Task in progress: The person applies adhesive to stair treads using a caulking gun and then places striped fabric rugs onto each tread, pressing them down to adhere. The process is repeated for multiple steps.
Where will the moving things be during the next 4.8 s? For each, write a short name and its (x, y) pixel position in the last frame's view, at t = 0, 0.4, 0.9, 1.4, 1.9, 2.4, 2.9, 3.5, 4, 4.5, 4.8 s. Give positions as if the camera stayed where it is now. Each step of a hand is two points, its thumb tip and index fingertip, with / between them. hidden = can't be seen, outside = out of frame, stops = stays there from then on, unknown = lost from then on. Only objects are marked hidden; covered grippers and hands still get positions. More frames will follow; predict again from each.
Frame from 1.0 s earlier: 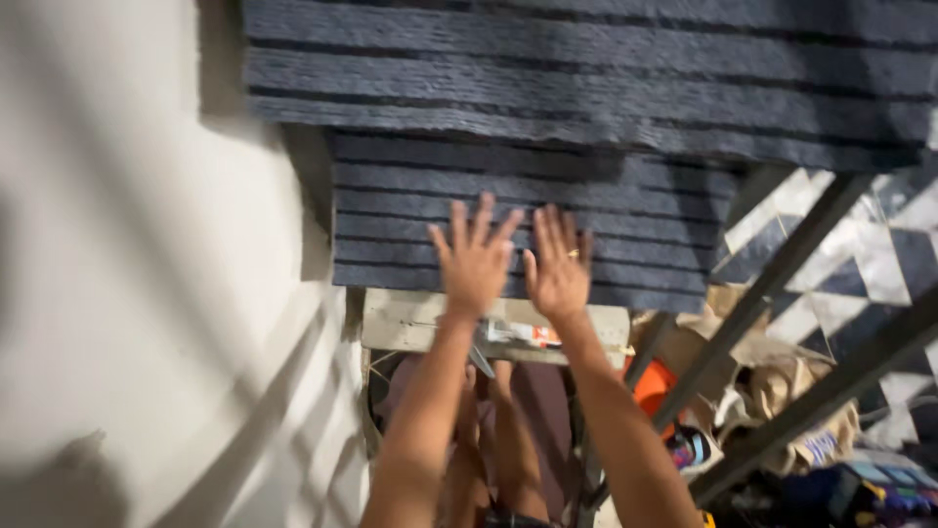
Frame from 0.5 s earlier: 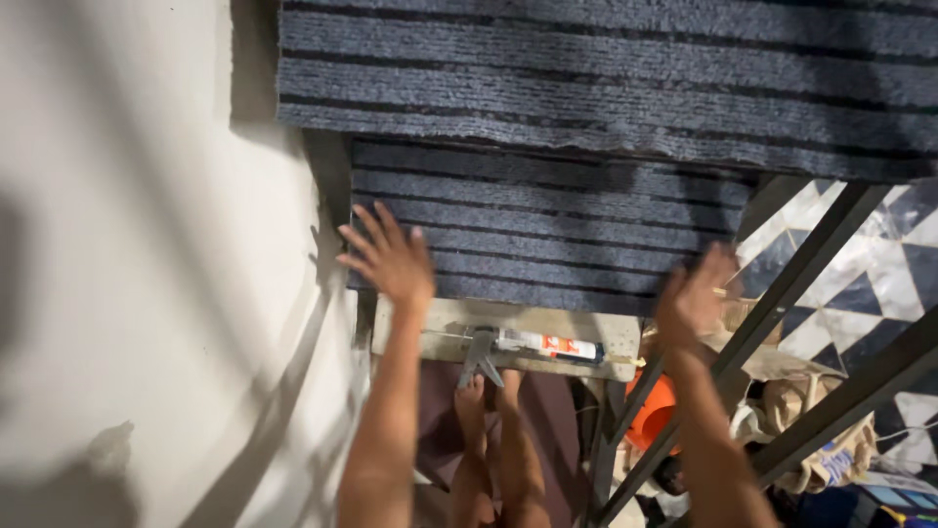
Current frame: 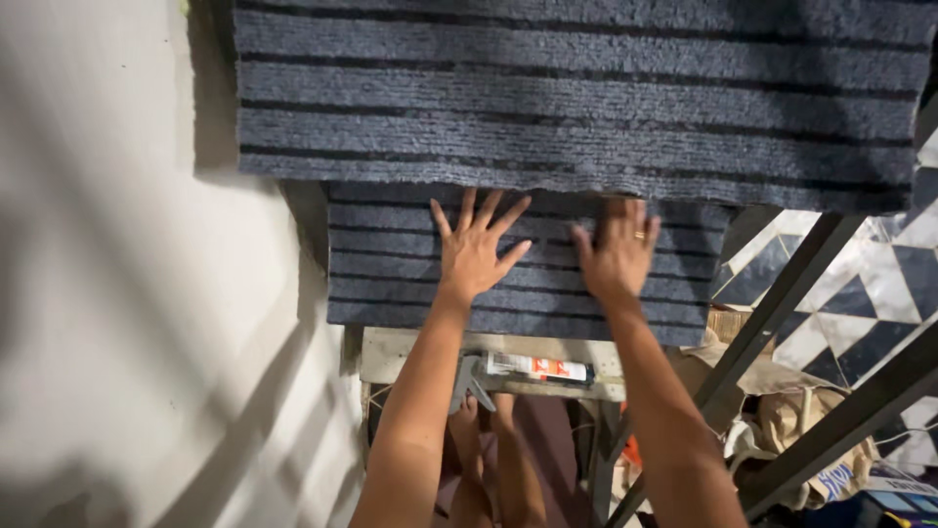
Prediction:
dark striped rug with maroon backing: (520, 447) (520, 447) (520, 447) (520, 447) (520, 447) (520, 447) outside outside outside outside outside
left hand: (526, 240)/(521, 194) (376, 241)/(346, 210) (441, 269)/(437, 234) (438, 277)/(429, 238) (382, 342)/(351, 312) (394, 426)/(373, 408) (388, 450)/(377, 435) (465, 478)/(463, 471) outside outside outside
right hand: (575, 224)/(617, 188) (657, 250)/(713, 226) (459, 281)/(465, 239) (657, 293)/(697, 262) (656, 349)/(699, 315) (524, 422)/(520, 398) (497, 429)/(496, 415) (470, 458)/(479, 460) outside outside outside

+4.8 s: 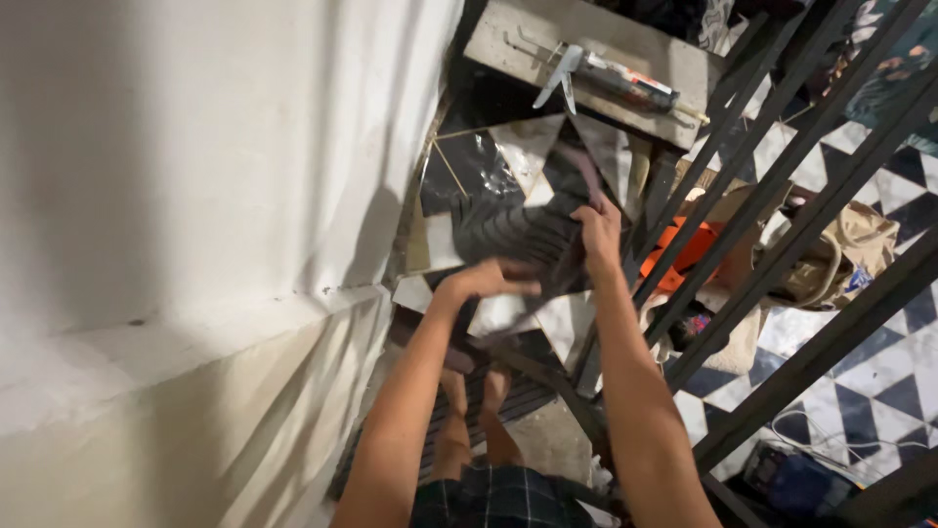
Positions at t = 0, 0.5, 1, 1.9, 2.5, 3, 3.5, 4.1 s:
dark striped rug with maroon backing: (531, 238) (551, 229) (510, 226) (481, 146) (512, 142) (473, 256) (433, 294) (471, 333)
caulking gun with adhesive tube: (607, 76) (607, 76) (607, 76) (608, 82) (617, 77) (587, 165) (607, 323) (561, 370)
left hand: (534, 293)/(534, 272) (525, 161)/(518, 149) (511, 221)/(487, 227) (538, 85)/(521, 96) (513, 114)/(506, 118) (501, 283)/(489, 268) (445, 280)/(433, 270) (468, 330)/(451, 320)
right hand: (577, 214)/(579, 192) (646, 189)/(655, 159) (574, 219)/(574, 202) (537, 103)/(580, 104) (564, 119)/(596, 104) (572, 228)/(579, 197) (595, 358)/(588, 320) (571, 399)/(577, 365)

